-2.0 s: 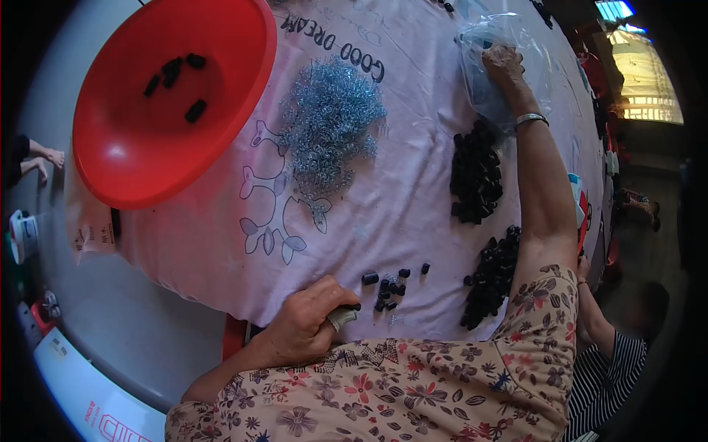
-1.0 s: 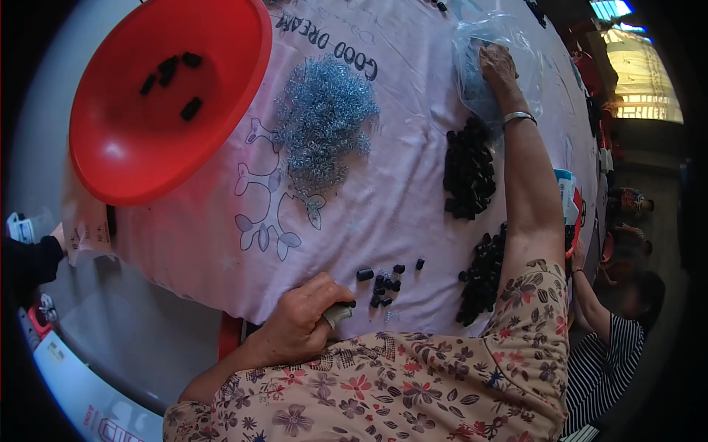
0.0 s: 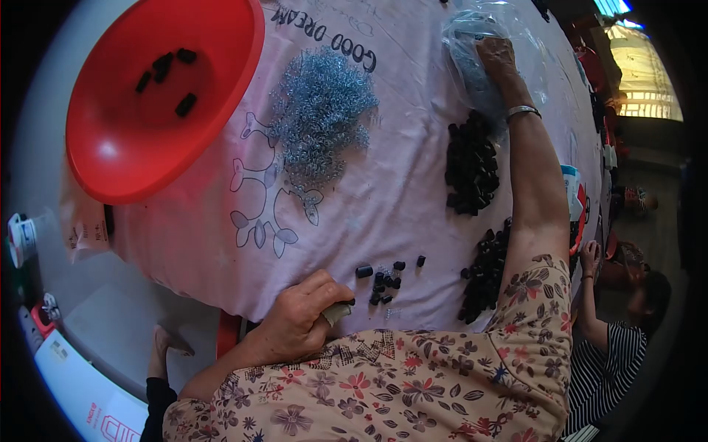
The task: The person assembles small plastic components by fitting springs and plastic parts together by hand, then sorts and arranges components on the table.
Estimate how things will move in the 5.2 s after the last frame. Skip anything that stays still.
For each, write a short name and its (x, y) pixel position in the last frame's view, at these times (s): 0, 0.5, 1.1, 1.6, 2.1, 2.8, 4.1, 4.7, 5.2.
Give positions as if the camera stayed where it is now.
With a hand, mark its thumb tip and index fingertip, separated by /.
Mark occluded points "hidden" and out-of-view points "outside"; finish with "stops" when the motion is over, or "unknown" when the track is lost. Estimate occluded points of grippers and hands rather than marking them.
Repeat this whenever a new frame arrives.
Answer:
handful of blue metal springs: hidden hidden hidden (554, 73) (389, 52) (348, 105) hidden hidden hidden
right hand: (467, 46)/(476, 47) (474, 43)/(481, 48) (499, 53)/(493, 52) (564, 48)/(552, 46) (376, 8)/(371, 12) (361, 25)/(353, 14) (395, 124)/(382, 116) (501, 80)/(557, 56) (553, 67)/(549, 63)

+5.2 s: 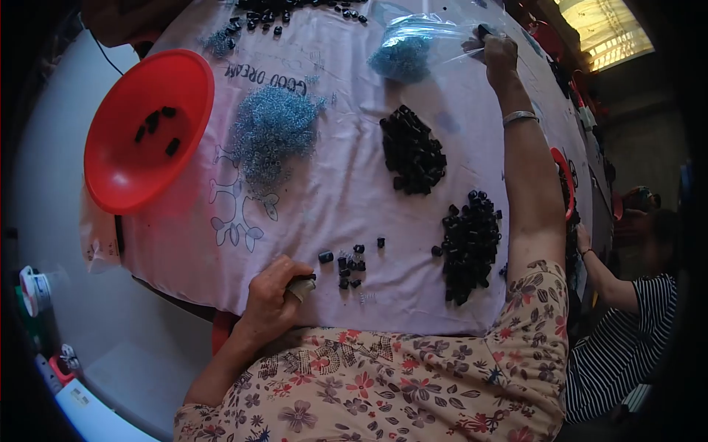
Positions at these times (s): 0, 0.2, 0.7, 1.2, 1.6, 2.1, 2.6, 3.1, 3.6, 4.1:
clear plastic bag of blue springs: (412, 53) (419, 61) (483, 72) (513, 96) (520, 109) stops
small black plastic part: (312, 276) (310, 276) (308, 273) (306, 271) (314, 276) (321, 270) (325, 274) (326, 273) (315, 270) (319, 275)
left hand: (297, 289)/(307, 274) (295, 288)/(305, 273) (296, 284)/(306, 269) (297, 282)/(303, 267) (305, 287)/(314, 275) (316, 280)/(320, 268) (318, 283)/(323, 271) (319, 282)/(327, 270) (300, 278)/(315, 267) (303, 277)/(308, 267)
right hand: (475, 41)/(473, 39) (479, 39)/(474, 38) (553, 67)/(551, 65) (533, 98)/(542, 88) (454, 275)/(446, 275) (395, 306)/(390, 304) (391, 316)/(386, 312) outside/(478, 433) (365, 378)/(361, 370) (403, 348)/(398, 340)

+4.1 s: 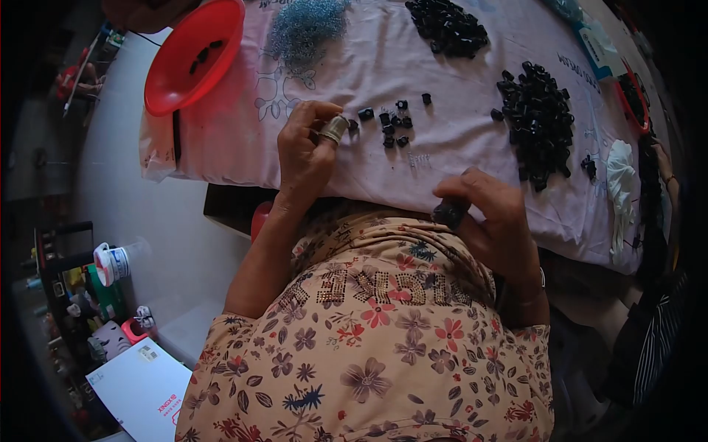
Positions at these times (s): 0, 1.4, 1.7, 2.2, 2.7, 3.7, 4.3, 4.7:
right hand: (458, 210)/(446, 187) (642, 299)/(656, 276) (633, 287)/(648, 281) (627, 284)/(644, 272) (462, 163)/(455, 136) (445, 175)/(429, 133) (422, 166)/(419, 151) (427, 163)/(423, 152)

